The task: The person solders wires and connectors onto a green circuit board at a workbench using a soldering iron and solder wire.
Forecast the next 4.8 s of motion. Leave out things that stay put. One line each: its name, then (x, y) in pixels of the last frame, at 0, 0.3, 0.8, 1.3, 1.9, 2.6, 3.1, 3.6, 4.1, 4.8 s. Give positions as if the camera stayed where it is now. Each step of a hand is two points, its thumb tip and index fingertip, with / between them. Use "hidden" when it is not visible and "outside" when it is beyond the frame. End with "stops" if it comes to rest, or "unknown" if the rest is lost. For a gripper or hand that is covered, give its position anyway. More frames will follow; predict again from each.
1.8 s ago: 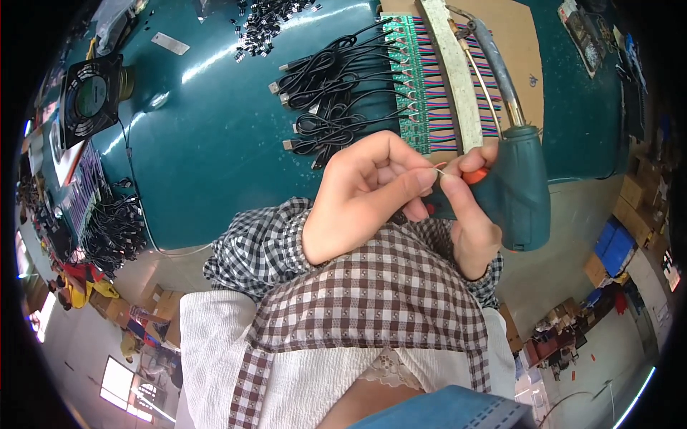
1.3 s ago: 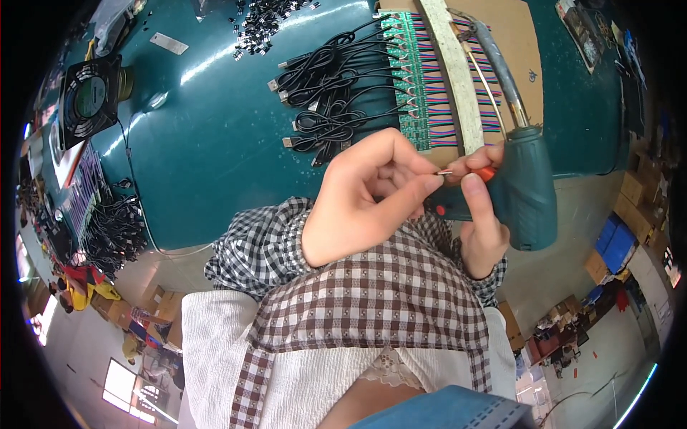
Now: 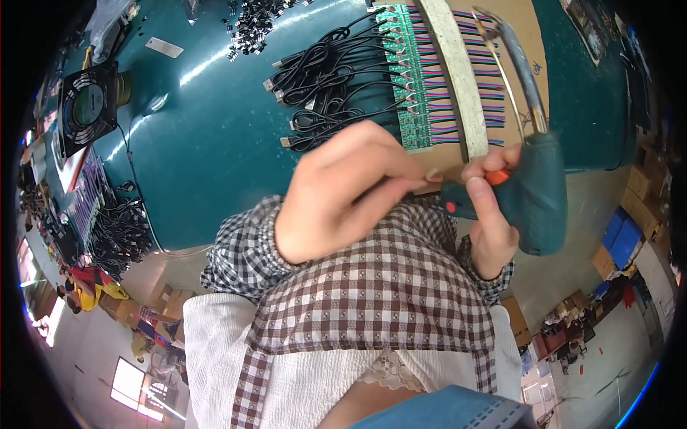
teal soldering gun: (538, 168) (540, 197) (524, 221) (502, 230) (502, 229) (514, 226) (511, 227) (526, 217) (529, 163) (533, 151)
black USB cable: (427, 178) (412, 128) hidden hidden hidden (386, 133) (392, 133) (426, 132) (448, 163) (448, 152)
left hand: (405, 184)/(413, 176) (389, 130)/(397, 122) (391, 122)/(410, 113) (391, 120)/(409, 110) (397, 117)/(412, 110) (406, 125)/(401, 120) (404, 121)/(395, 123) (413, 141)/(407, 135) (435, 173)/(429, 172) (435, 160)/(433, 153)
right hand: (472, 186)/(501, 151) (507, 219)/(514, 186) (509, 247)/(498, 214) (475, 253)/(477, 232) (476, 253)/(480, 226) (496, 250)/(481, 233) (491, 250)/(478, 234) (489, 235)/(488, 212) (455, 173)/(476, 156) (466, 160)/(488, 138)

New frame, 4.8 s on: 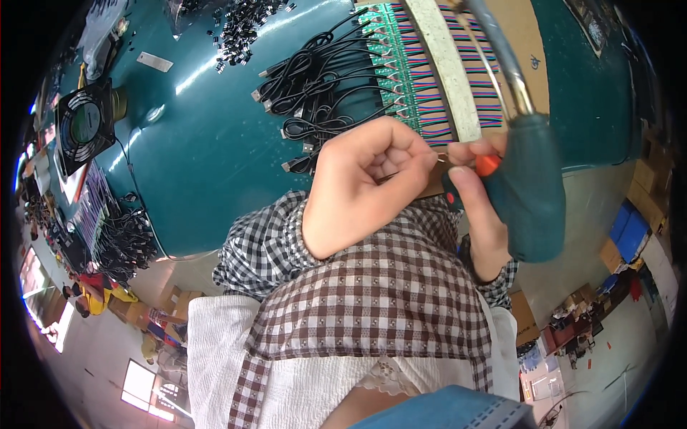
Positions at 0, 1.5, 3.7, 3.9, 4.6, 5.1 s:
teal soldering gun: (529, 153) (538, 204) (498, 234) (498, 233) (507, 235) (508, 234)
black USB cable: (438, 158) (380, 134) (383, 135) (381, 134) (376, 139) (383, 109)
left hand: (425, 166)/(423, 159) (395, 127)/(387, 127) (397, 127)/(385, 129) (397, 127)/(385, 128) (392, 136)/(396, 126) (375, 140)/(386, 129)
right hand: (457, 165)/(480, 141) (506, 227)/(510, 195) (461, 259)/(471, 238) (461, 259)/(473, 237) (478, 262)/(477, 228) (488, 259)/(474, 230)

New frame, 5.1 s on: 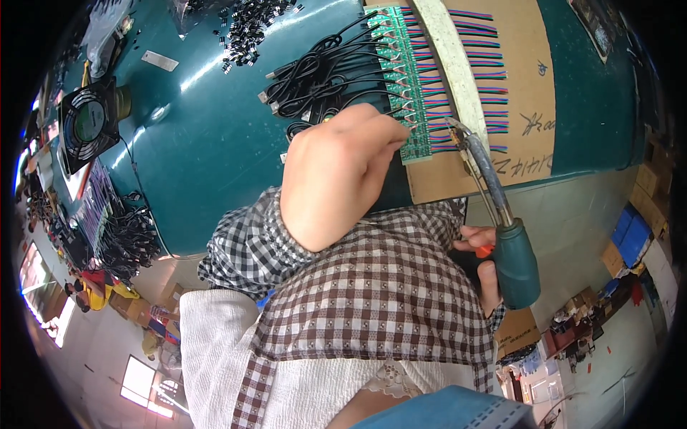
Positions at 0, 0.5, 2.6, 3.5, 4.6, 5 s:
teal soldering gun: (512, 239) (511, 239) (493, 241) (507, 244) (579, 214) (622, 238)
black USB cable: (391, 113) (395, 109) (394, 136) (394, 135) (332, 143) hidden
left hand: (383, 144)/(394, 133) (385, 145)/(402, 134) (397, 133)/(401, 126) (398, 134)/(401, 127) unknown
right hand: (493, 264)/(478, 234) (493, 264)/(478, 234) (459, 267)/(471, 247) (477, 273)/(480, 237) (572, 233)/(559, 203) (588, 246)/(608, 201)

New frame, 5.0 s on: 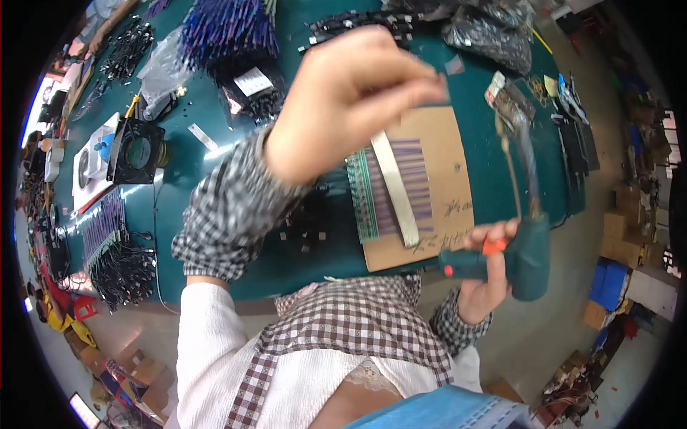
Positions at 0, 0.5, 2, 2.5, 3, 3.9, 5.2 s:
teal soldering gun: (527, 238) (481, 210) (453, 288) (447, 289) (445, 290) (455, 289) (445, 297)
black USB cable: (440, 79) (406, 237) (360, 220) stops
left hand: (420, 94)/(430, 79) (404, 250)/(405, 240) (370, 221)/(368, 217) (370, 221)/(368, 217) unknown
right hand: (498, 251)/(509, 222) (424, 236)/(447, 201) (439, 308)/(430, 297) (424, 314)/(430, 296) (420, 312)/(427, 299) (441, 310)/(434, 292) (418, 321)/(426, 307)

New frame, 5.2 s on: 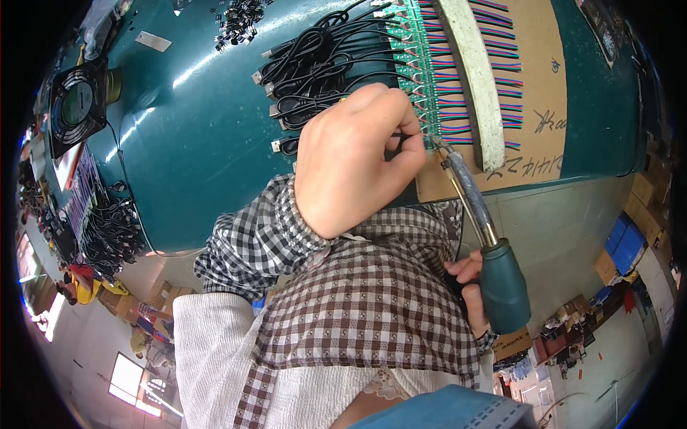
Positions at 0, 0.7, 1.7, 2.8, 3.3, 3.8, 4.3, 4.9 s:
teal soldering gun: (498, 261) (539, 258) (582, 251) (580, 251) (567, 208) (548, 201) (554, 212) (535, 257)
black USB cable: (397, 136) (393, 138) (294, 190) hidden hidden hidden hidden hidden
black USB cable: hidden hidden (409, 55) (457, 185) (467, 229) (470, 218) (462, 214) (410, 158)
left hand: (404, 137)/(405, 133) (403, 140)/(401, 136) outside (438, 194)/(445, 179) (430, 233)/(449, 229) (427, 220)/(451, 221) (426, 220)/(446, 213) (421, 153)/(419, 148)
right hand: (459, 289)/(470, 268) (520, 292)/(509, 249) (577, 273)/(566, 238) (567, 286)/(557, 231) (495, 227)/(525, 184) (483, 217)/(512, 188) (479, 219)/(509, 194) (499, 271)/(512, 243)

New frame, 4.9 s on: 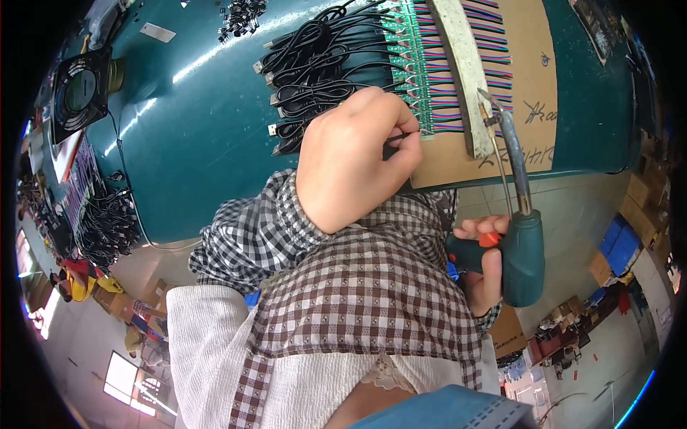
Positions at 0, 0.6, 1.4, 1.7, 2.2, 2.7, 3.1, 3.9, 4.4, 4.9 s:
teal soldering gun: (523, 234) (511, 244) (498, 248) (490, 247) (489, 245) (488, 244) (490, 246) (497, 246) stops
black USB cable: (395, 138) (407, 127) (396, 132) (396, 132) (397, 133) (398, 134) (398, 134) (410, 126) (405, 121) (404, 132)
left hand: (406, 133)/(404, 128) (397, 128)/(395, 123) (403, 125)/(393, 120) (403, 125)/(394, 121) (402, 125)/(396, 121) (402, 126)/(395, 122) (403, 125)/(395, 123) (388, 137)/(391, 128) (381, 142)/(408, 131) (383, 143)/(403, 132)
right hand: (488, 248)/(499, 221) (487, 267)/(482, 235) (465, 271)/(473, 242) (454, 271)/(462, 250) (453, 269)/(463, 248) (450, 265)/(461, 247) (451, 266)/(460, 251) (471, 269)/(462, 243) (480, 268)/(468, 237) (479, 270)/(465, 243)

